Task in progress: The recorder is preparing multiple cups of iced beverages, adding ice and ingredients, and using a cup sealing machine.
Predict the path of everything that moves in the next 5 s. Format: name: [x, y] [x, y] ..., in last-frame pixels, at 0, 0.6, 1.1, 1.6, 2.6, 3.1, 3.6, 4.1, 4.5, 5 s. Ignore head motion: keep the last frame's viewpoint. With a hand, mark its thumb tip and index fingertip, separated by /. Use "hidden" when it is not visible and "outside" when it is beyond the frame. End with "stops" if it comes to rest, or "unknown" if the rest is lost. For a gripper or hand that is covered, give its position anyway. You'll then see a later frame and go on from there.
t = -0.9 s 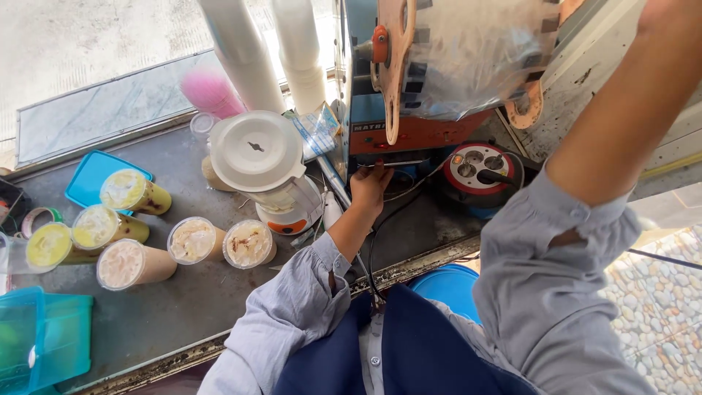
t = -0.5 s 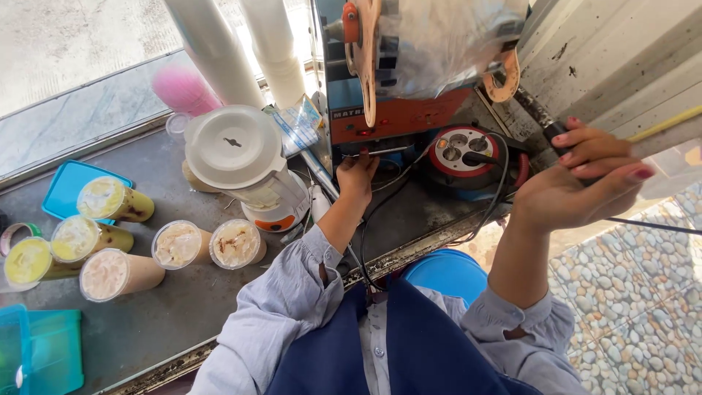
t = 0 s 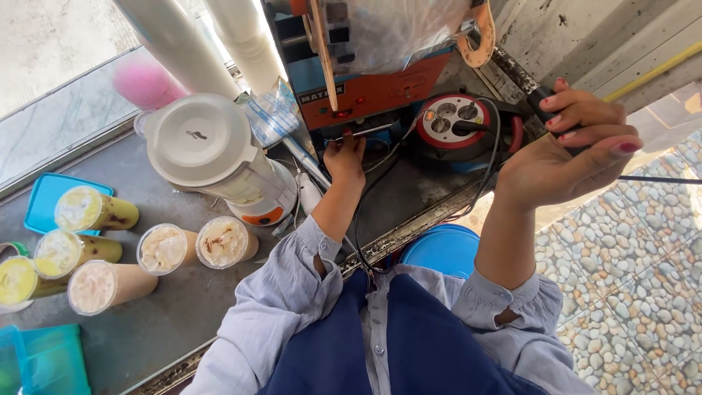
black-handled sealer lever: [542, 101] [544, 97] [541, 92] [539, 90] [544, 70] hidden hidden hidden hidden hidden
metal sliding cup tray: [369, 136] [369, 134] [368, 132] [367, 132] [371, 129] [370, 131] [376, 132] [379, 148] [379, 159] [371, 160]
left hand: [349, 132]/[349, 132] [350, 131]/[351, 134] [352, 129]/[352, 130] [352, 127]/[353, 130] [352, 126]/[354, 128] [351, 126]/[353, 128] [355, 133]/[354, 132] [382, 207]/[380, 193] [364, 201]/[370, 187] [354, 160]/[353, 154]
right hand: [631, 151]/[578, 139] [629, 148]/[580, 135] [627, 146]/[578, 131] [622, 145]/[577, 129] [647, 103]/[588, 103] unknown

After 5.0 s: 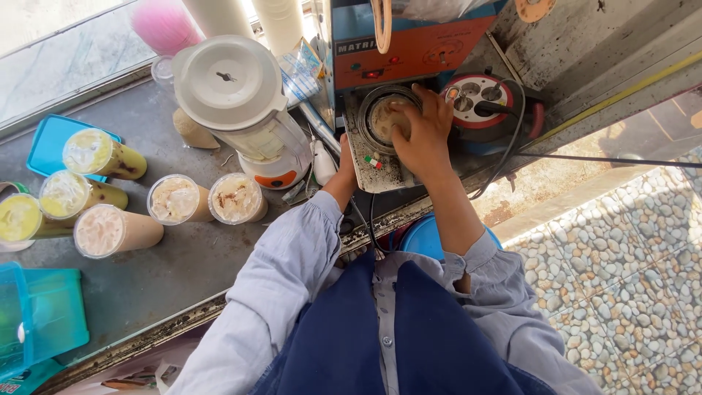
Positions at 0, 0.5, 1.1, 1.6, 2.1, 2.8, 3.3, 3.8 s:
cup of beige iced drink: [389, 118] [402, 119] [205, 265] [111, 301] [119, 285] [75, 298] stops
cup of beige iced drink: [180, 201] [180, 201] [180, 201] [180, 201] [180, 201] [139, 218] [351, 146] [370, 135]
left hand: [365, 138]/[364, 132] [373, 148]/[378, 136] [253, 271]/[208, 242] [147, 287]/[109, 275] [152, 284]/[101, 274] [133, 288]/[112, 288] [306, 208]/[305, 202] unknown
right hand: [395, 129]/[395, 109] [388, 138]/[395, 97] [201, 308]/[156, 275] [111, 327]/[71, 307] [154, 237]/[112, 192] [107, 269]/[38, 208] [323, 188]/[315, 118] [354, 144]/[373, 85]

